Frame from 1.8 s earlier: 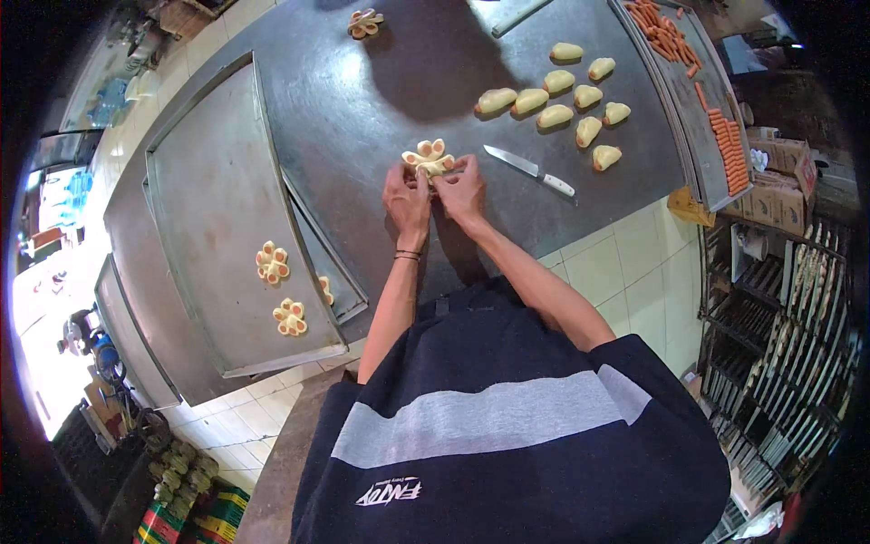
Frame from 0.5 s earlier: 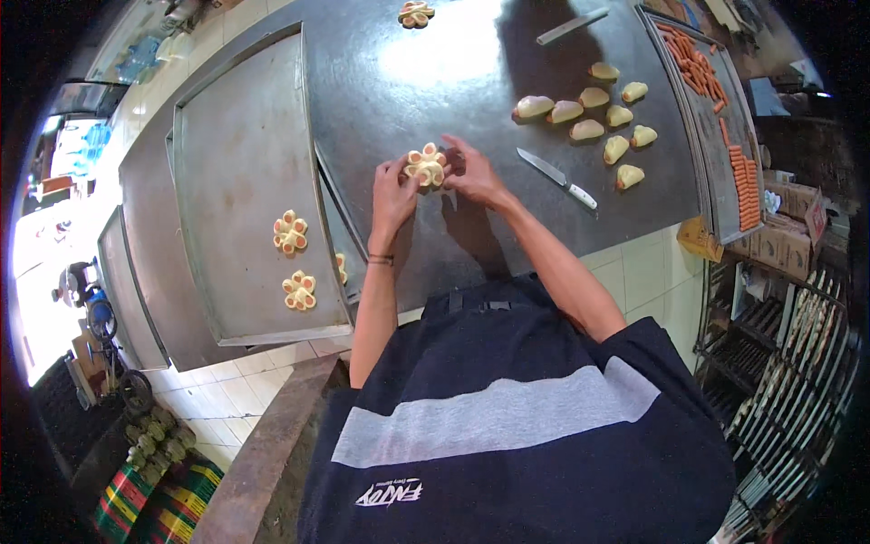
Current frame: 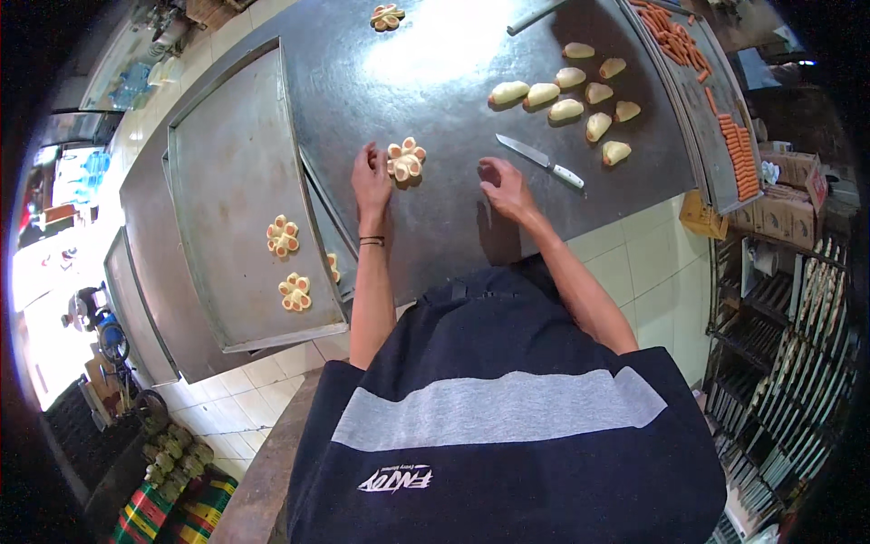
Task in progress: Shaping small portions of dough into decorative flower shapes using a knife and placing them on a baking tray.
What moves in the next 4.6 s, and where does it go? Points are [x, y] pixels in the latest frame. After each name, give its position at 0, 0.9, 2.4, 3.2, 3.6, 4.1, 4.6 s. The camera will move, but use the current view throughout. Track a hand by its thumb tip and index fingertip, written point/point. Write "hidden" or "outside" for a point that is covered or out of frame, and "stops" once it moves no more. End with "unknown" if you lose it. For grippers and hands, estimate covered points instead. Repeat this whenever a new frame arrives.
flower-shaped sausage dough: [405, 160] [409, 189] [269, 169] stops
white-handled knife: [542, 160] [542, 160] [548, 162] [583, 172] [563, 167] [556, 168] [563, 162]
dough-wrapped sausage: [507, 92] [507, 92] [507, 92] [514, 122] [464, 218] [499, 181] [503, 173]
left hand: [392, 157]/[375, 139] [409, 203]/[389, 178] [393, 142]/[388, 122] [524, 123]/[514, 110] [476, 219]/[463, 207] [509, 201]/[503, 170] [529, 200]/[515, 158]
right hand: [483, 182]/[480, 160] [416, 192]/[405, 169] [570, 177]/[567, 161] [602, 179]/[601, 168] [579, 178]/[579, 167] [572, 185]/[574, 164] [577, 177]/[581, 155]

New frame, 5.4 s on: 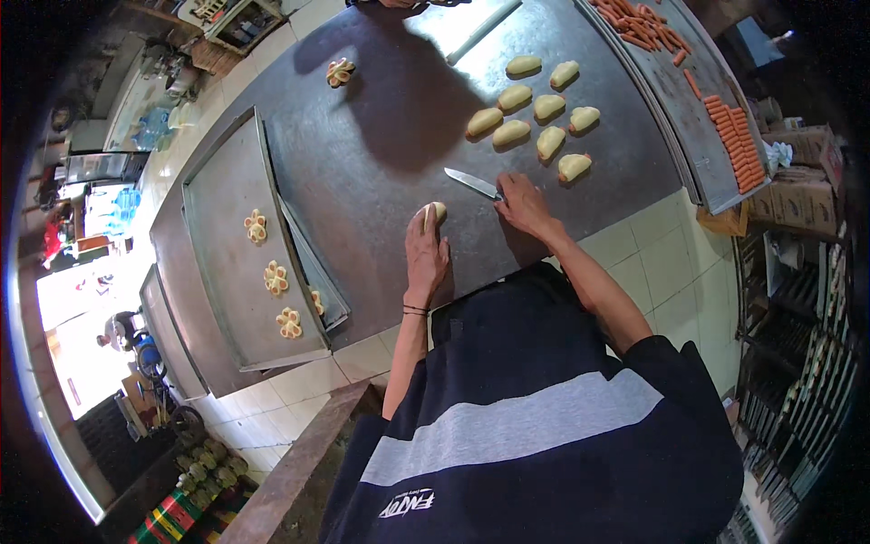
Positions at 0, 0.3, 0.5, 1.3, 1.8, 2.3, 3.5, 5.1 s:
white-handled knife: [488, 189] [490, 192] [491, 189] [462, 196] [410, 217] [432, 242] [409, 207] [405, 234]
dough-wrapped sausage: [434, 214] [432, 212] [431, 216] [397, 191] [396, 206] [389, 210] [392, 206] [398, 206]
left hand: [444, 239]/[431, 204] [435, 242]/[427, 206] [434, 241]/[428, 208] [391, 213]/[390, 192] [394, 226]/[379, 206] [372, 225]/[368, 207] [388, 208]/[379, 200] [384, 232]/[375, 220]
right hand: [498, 204]/[503, 188] [497, 203]/[501, 188] [496, 203]/[502, 189] [461, 207]/[464, 193] [421, 233]/[398, 202] [440, 255]/[417, 226] [423, 216]/[396, 196] [410, 246]/[391, 215]

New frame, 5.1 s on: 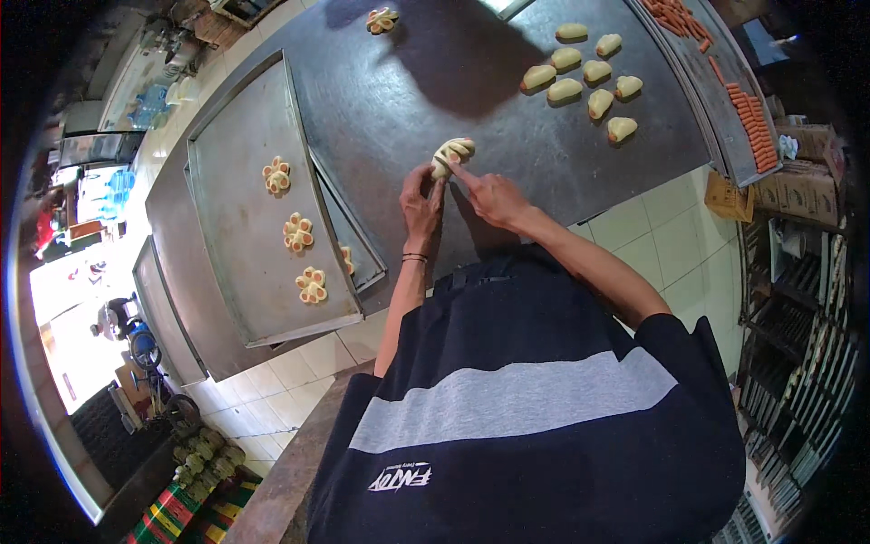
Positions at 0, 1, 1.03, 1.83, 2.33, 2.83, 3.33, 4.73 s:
white-handled knife: [465, 181] [456, 188] [456, 187] [499, 214] [541, 166] stops
dough-wrapped sausage: [451, 155] [445, 160] [445, 159] [445, 165] [443, 170] [443, 170] [438, 171] [436, 158]
left hand: [443, 177]/[432, 164] [435, 185]/[429, 177] [434, 184]/[429, 177] [418, 193]/[408, 184] [404, 223]/[378, 206] [397, 227]/[373, 209] [390, 226]/[366, 207] [381, 191]/[382, 187]
right hand: [472, 194]/[452, 159] [467, 200]/[448, 169] [466, 202]/[447, 170] [507, 225]/[481, 200] [541, 172]/[533, 150] [493, 172]/[494, 166] [455, 153]/[457, 147] [443, 119]/[448, 119]

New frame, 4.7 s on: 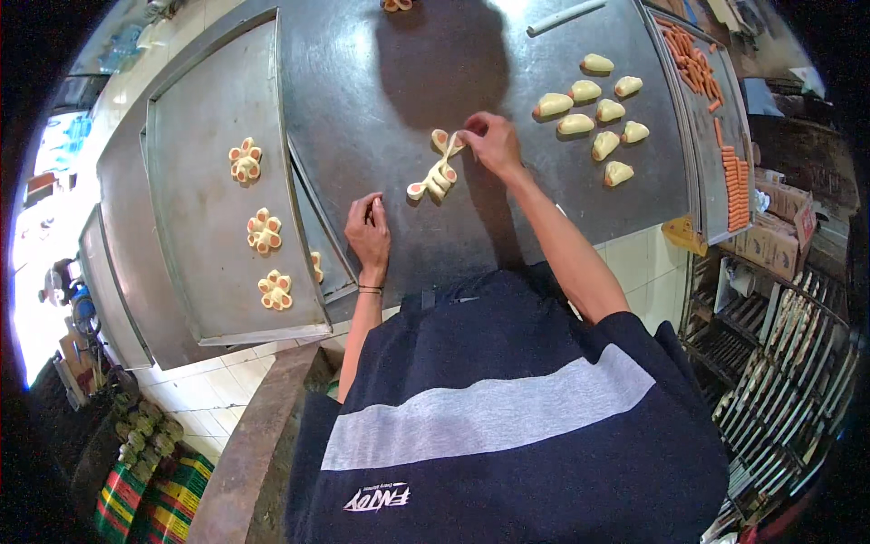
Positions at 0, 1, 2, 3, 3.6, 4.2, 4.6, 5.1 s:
dough-wrapped sausage: [440, 167] [435, 172] [445, 164] [450, 160] [451, 152] [450, 152] [455, 148] [425, 159]
left hand: [378, 198]/[380, 193] [373, 210]/[374, 206] [378, 207]/[379, 203] [421, 184]/[416, 181] [445, 161]/[434, 160] [447, 159]/[439, 164] [449, 131]/[445, 121] [406, 166]/[409, 141]
right hand: [463, 130]/[467, 129] [420, 138]/[421, 134] [478, 154]/[484, 153] [460, 182]/[460, 179] [454, 164]/[462, 163] [462, 145]/[487, 150] [460, 157]/[480, 132] [425, 167]/[430, 144]

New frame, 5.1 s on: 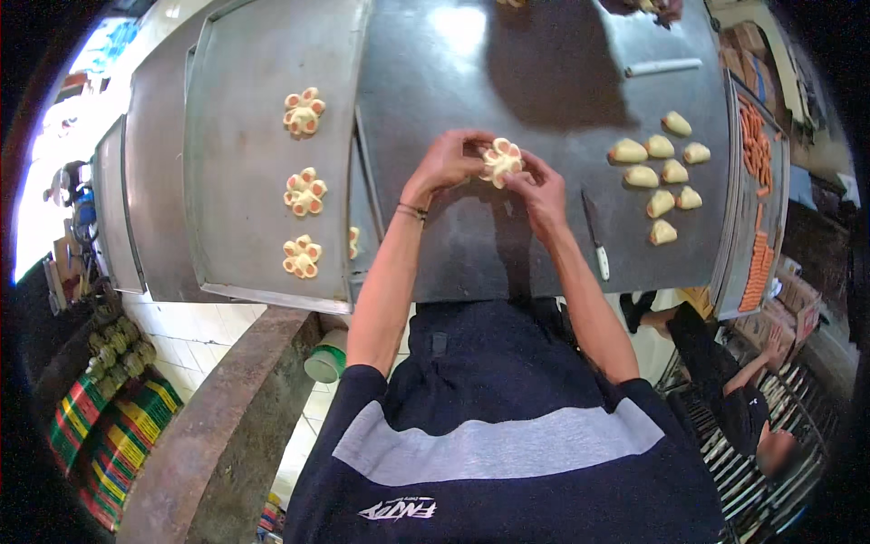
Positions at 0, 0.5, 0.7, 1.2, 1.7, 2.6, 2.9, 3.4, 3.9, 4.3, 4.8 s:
white-handled knife: [595, 237] [597, 235] [598, 234] [600, 232] [630, 255] [597, 256] [560, 248] [566, 270] [566, 250] [588, 280] [578, 245]
dough-wrapped sausage: [500, 162] [307, 43] [328, 42] stops
dough-wrapped sausage: [627, 151] [627, 151] [627, 151] [627, 151] [645, 142] [538, 216] [533, 216] [527, 216] [538, 217] [535, 226] [539, 220]
left hand: [485, 165]/[495, 141] [289, 55]/[287, 37] [294, 55]/[285, 40] [396, 79]/[385, 55] [662, 178]/[674, 164] [543, 258]/[548, 236] [543, 254]/[540, 234] [530, 240]/[530, 222] [554, 242]/[545, 231] [544, 248]/[539, 235] [560, 237]/[549, 228]
right hand: [503, 172]/[512, 150] [307, 52]/[319, 26] [331, 57]/[345, 20] [606, 233]/[618, 222] [644, 275]/[653, 264] [600, 279]/[602, 248] [567, 273]/[560, 239] [577, 280]/[569, 249] [575, 265]/[563, 236] [598, 284]/[582, 259] [584, 255]/[568, 230]

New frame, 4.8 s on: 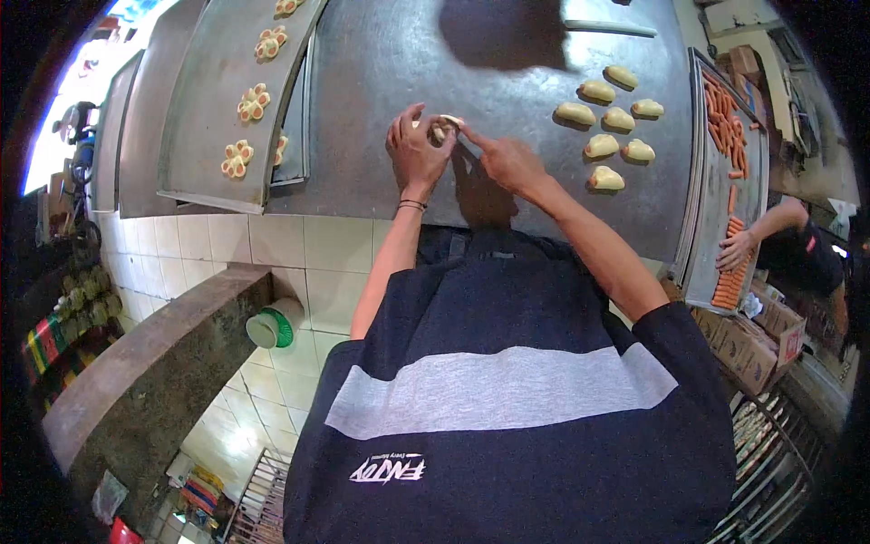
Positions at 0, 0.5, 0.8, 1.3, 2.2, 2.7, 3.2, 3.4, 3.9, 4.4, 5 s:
white-handled knife: [469, 136] [497, 171] [439, 140] [428, 146] [419, 147] [535, 156] [552, 132] stops
dough-wrapped sausage: [439, 128] [434, 125] [442, 117] [431, 112] [431, 114] [429, 114] [425, 118] [435, 122] [443, 113] stops
left hand: [451, 132]/[439, 122] [416, 135]/[414, 114] [413, 129]/[413, 115] [398, 123]/[400, 115] [393, 123]/[394, 117] [376, 106]/[349, 72] [370, 108]/[350, 81] [372, 122]/[352, 97] [436, 97]/[430, 72] [445, 78]/[440, 76] [429, 78]/[432, 62]
right hand: [484, 156]/[459, 124] [503, 185]/[484, 149] [441, 159]/[440, 121] [418, 169]/[426, 128] [404, 166]/[413, 126] [519, 172]/[521, 143] [466, 108]/[464, 99] [462, 98]/[461, 89] [446, 91]/[436, 77] [467, 94]/[468, 74] [470, 124]/[471, 110]

